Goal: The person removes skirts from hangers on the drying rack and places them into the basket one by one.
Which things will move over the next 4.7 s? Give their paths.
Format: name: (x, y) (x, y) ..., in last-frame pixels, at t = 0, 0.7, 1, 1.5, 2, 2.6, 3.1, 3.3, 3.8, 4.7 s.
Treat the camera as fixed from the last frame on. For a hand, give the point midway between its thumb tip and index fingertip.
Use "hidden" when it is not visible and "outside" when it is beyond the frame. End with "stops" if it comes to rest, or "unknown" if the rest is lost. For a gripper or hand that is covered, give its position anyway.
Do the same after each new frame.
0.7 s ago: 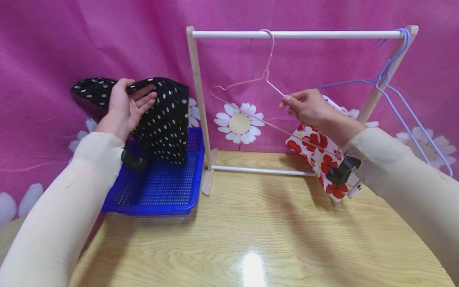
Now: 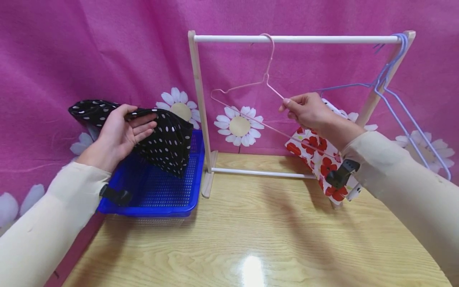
black polka-dot skirt: (154, 132) (161, 155) (164, 157) (165, 154) (167, 148) (166, 145) (167, 150) stops
left hand: (148, 111) (163, 131) (165, 130) (167, 125) (165, 117) (162, 115) (166, 126) (168, 129) (168, 128) (178, 156)

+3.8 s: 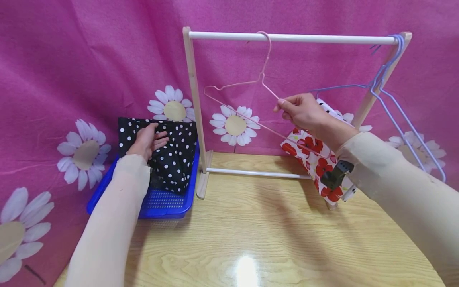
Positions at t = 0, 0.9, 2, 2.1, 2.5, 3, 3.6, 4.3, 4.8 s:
black polka-dot skirt: (164, 155) (161, 153) (164, 168) (164, 168) (164, 168) (166, 169) (164, 174) stops
pink wire hanger: (263, 93) (262, 94) (261, 93) (261, 93) (259, 94) (258, 95) (255, 94) (250, 94) (244, 93)
left hand: (162, 126) (172, 156) (176, 179) (175, 178) (174, 175) (175, 169) (174, 164) (177, 168) (179, 169)
right hand: (276, 108) (275, 109) (274, 108) (274, 108) (273, 108) (272, 108) (270, 108) (266, 107) (262, 106)

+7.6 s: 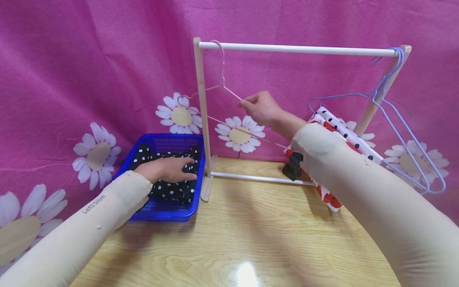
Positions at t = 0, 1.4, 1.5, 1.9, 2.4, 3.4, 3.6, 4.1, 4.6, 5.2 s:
left hand: (200, 168) (206, 171) (206, 170) (207, 170) (208, 167) (226, 168) (230, 170) (238, 172) (245, 175) (253, 177)
right hand: (241, 107) (241, 108) (242, 109) (243, 111) (252, 105) (269, 113) (272, 115) (281, 123) (291, 133) (303, 142)

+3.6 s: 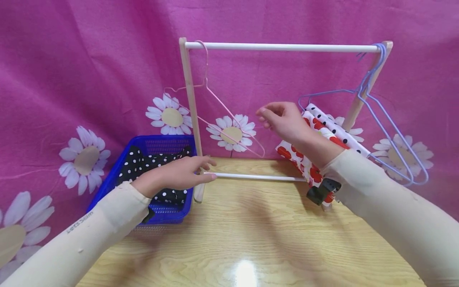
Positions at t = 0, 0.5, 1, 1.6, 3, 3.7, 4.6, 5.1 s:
left hand: (220, 169) (228, 171) (236, 173) (243, 176) (266, 190) (276, 190) (280, 188) (281, 189)
right hand: (260, 114) (269, 122) (279, 131) (291, 140) (341, 141) (376, 128) (377, 129) (373, 127)

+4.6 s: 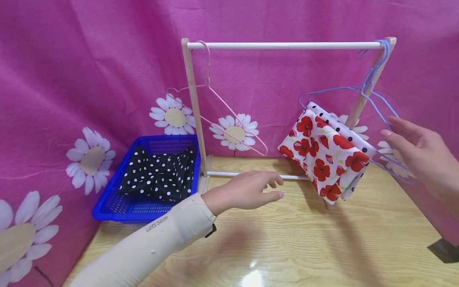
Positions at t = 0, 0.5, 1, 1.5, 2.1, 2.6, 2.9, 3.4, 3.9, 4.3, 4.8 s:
blue wire hanger: (361, 105) (361, 105) (358, 105) (357, 104) (356, 104) (349, 104) (345, 104) (340, 105) (335, 105) (331, 105) (326, 105)
red floral skirt: (321, 155) (321, 155) (315, 155) (315, 154) (315, 152) (311, 152) (309, 152) (305, 151) (302, 150) (300, 149) (295, 147)
right hand: (381, 127) (377, 125) (368, 129) (366, 125) (365, 126) unknown

